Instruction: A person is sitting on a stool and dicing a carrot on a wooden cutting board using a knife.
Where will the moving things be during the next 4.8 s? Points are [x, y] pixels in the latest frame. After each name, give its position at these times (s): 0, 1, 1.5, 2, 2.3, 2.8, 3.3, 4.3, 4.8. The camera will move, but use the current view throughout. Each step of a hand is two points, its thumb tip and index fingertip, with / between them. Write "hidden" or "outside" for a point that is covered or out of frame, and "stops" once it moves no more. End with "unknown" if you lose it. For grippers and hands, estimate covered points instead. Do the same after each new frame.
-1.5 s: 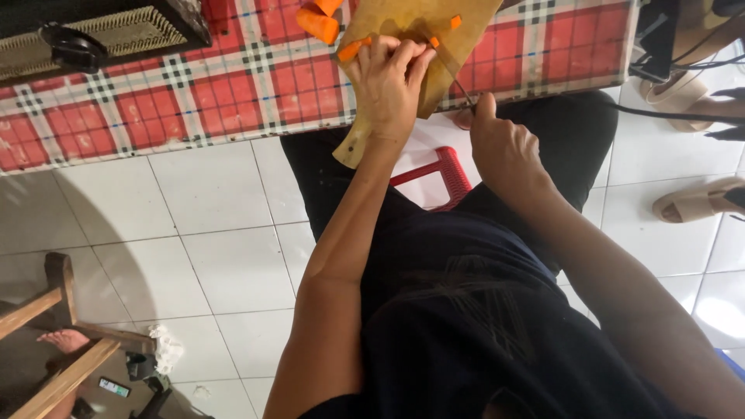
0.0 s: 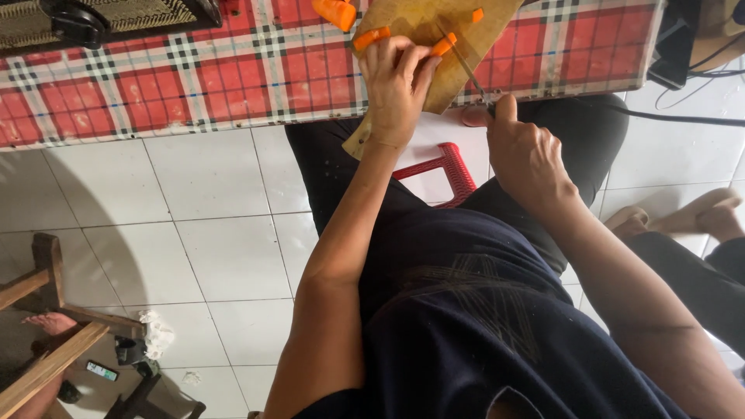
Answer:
kitchen knife: [471, 77] [469, 75] [464, 74] [463, 77] [462, 78] [455, 84] [461, 77] [460, 83] [465, 74]
carrot strip: [440, 47] [438, 48] [435, 49] [433, 53] [433, 51] [409, 62] [425, 55] stops
left hand: [439, 58]/[430, 54] [440, 58]/[429, 56] [440, 56]/[431, 53] [439, 61]/[427, 57] [437, 59]/[430, 54] [406, 79]/[395, 68] [416, 67]/[411, 63] [417, 68]/[414, 64] [422, 64]/[418, 61]
right hand: [483, 120]/[504, 128] [476, 117]/[505, 123] [478, 113]/[499, 120] [476, 118]/[502, 125] [478, 115]/[498, 121] [471, 121]/[489, 124] [479, 116]/[498, 122] [474, 123]/[499, 131] [476, 112]/[499, 114]

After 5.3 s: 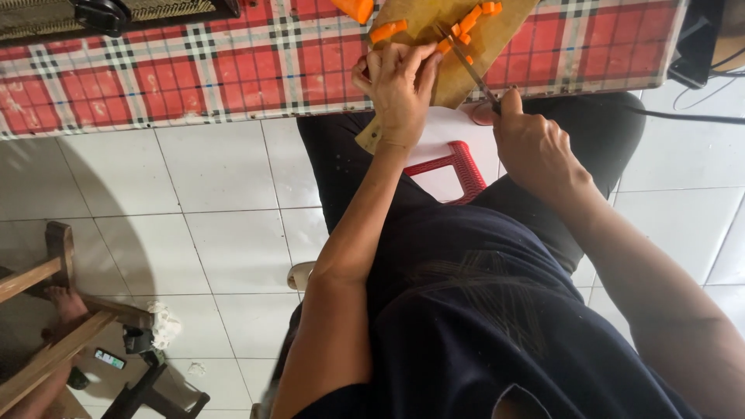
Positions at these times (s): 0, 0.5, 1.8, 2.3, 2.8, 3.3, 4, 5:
kitchen knife: [476, 77] [478, 73] [481, 77] [484, 73] [474, 78] [474, 79] [465, 90] [467, 82]
carrot strip: [389, 30] [389, 30] [389, 30] [389, 30] [389, 30] [389, 30] [388, 26] [433, 63]
left hand: [438, 56]/[435, 51] [438, 57]/[431, 57] [438, 59]/[431, 44] [448, 60]/[438, 68] [449, 59]/[440, 57] [449, 60]/[441, 58] [392, 42]/[380, 18] [429, 73]/[422, 73]
right hand: [484, 119]/[512, 125] [494, 114]/[514, 120] [493, 113]/[517, 115] [500, 113]/[519, 114] [489, 116]/[506, 119] [472, 125]/[504, 132] [481, 128]/[504, 126] [483, 119]/[501, 127]

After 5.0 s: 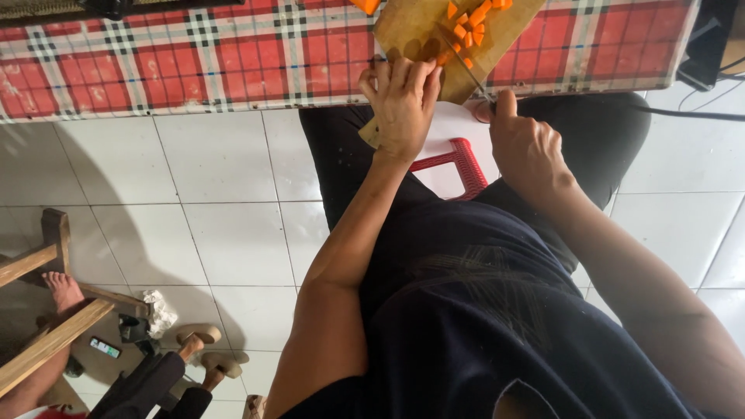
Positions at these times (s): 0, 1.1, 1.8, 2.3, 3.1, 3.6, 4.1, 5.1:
kitchen knife: [475, 79] [475, 75] [472, 81] [470, 75] [470, 77] [470, 85] [493, 64] [486, 60]
left hand: [437, 69]/[430, 69] [438, 69]/[434, 68] [438, 71]/[429, 69] [436, 71]/[430, 70] [439, 62]/[430, 68] outside outside/[484, 6] [429, 71]/[419, 30]
right hand: [489, 118]/[508, 126] [484, 106]/[504, 109] [479, 115]/[506, 123] [475, 106]/[496, 102] [471, 110]/[494, 110] [486, 112]/[505, 112] [497, 83]/[523, 84] [507, 100]/[517, 105]

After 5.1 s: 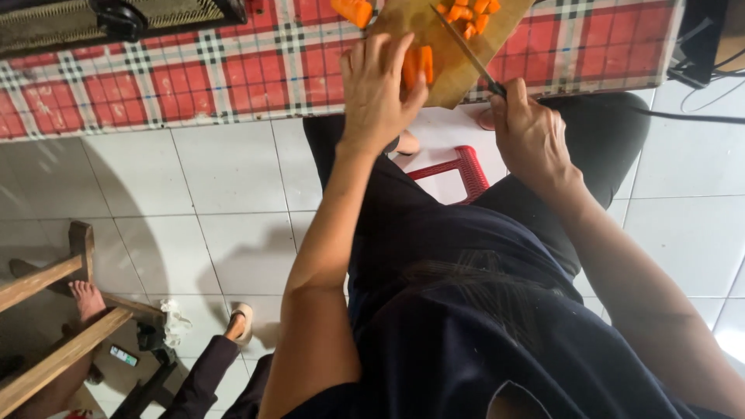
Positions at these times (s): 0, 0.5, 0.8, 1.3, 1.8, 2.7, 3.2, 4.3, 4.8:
kitchen knife: [475, 62] [462, 84] [465, 83] [462, 78] [458, 73] [452, 81] [457, 81] [479, 58] [500, 63]
thick carrot chunk: [418, 65] [430, 58] [429, 57] [429, 56] [429, 52] [430, 54] [429, 50] [428, 63] [446, 45]
left hand: [420, 74]/[408, 36] [446, 78]/[411, 49] [441, 79]/[408, 51] [438, 79]/[409, 51] [440, 78]/[411, 47] [442, 80]/[408, 48] [436, 75]/[406, 51] [456, 66]/[408, 44] [458, 56]/[420, 35]
right hand: [497, 99]/[508, 104] [481, 113]/[489, 121] [470, 113]/[500, 122] [465, 115]/[498, 120] [460, 108]/[493, 107] [465, 113]/[489, 118] [460, 113]/[492, 118] [491, 120]/[490, 115] [502, 103]/[521, 107]

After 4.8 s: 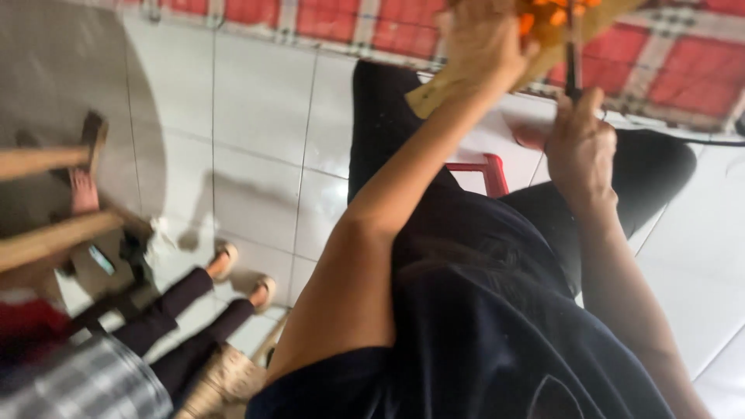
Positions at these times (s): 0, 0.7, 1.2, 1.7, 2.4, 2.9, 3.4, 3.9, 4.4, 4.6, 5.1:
kitchen knife: [573, 58] [523, 67] [530, 65] [536, 61] [539, 59] [535, 65] [534, 59] [530, 56] [540, 62] [540, 59] [538, 55]
thick carrot chunk: [525, 26] [493, 30] [503, 32] [504, 33] [505, 33] [506, 31] [506, 24] stops
left hand: [533, 41]/[503, 7] [491, 51]/[481, 12] [502, 50]/[493, 15] [503, 52]/[493, 23] [508, 51]/[494, 19] [512, 50]/[495, 21] [514, 41]/[496, 25] [512, 44]/[498, 22] [522, 46]/[503, 19] [523, 46]/[502, 14] [512, 47]/[493, 25]
right hand: [560, 99]/[577, 110] [522, 103]/[541, 113] [531, 105]/[545, 114] [539, 99]/[556, 114] [547, 99]/[562, 112] [533, 98]/[554, 113] [527, 98]/[559, 111] [530, 91]/[545, 89] [536, 97]/[565, 111] [531, 97]/[567, 110] [527, 102]/[570, 108]

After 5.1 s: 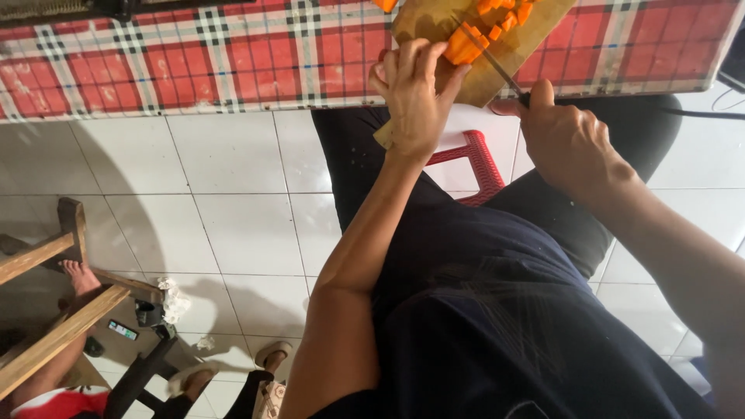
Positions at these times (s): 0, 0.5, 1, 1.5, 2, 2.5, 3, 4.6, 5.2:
kitchen knife: [501, 71] [496, 66] [499, 65] [502, 69] [505, 69] [498, 66] [498, 58] [471, 95] [501, 58]
thick carrot chunk: [463, 45] [463, 45] [467, 47] [469, 40] [468, 36] [465, 39] [466, 38] [483, 84] [483, 84]
left hand: [471, 68]/[445, 51] [470, 67]/[447, 49] [473, 67]/[449, 50] [477, 56]/[450, 42] [477, 54]/[450, 39] [473, 56]/[449, 39] [476, 55]/[450, 36] [504, 94]/[499, 92] [493, 93]/[481, 68]
right hand: [502, 122]/[547, 119] [504, 107]/[531, 111] [511, 103]/[531, 105] [513, 108]/[540, 114] [496, 121]/[546, 114] [496, 125]/[548, 110] [512, 92]/[531, 94] [497, 128]/[517, 108] [516, 95]/[537, 97]

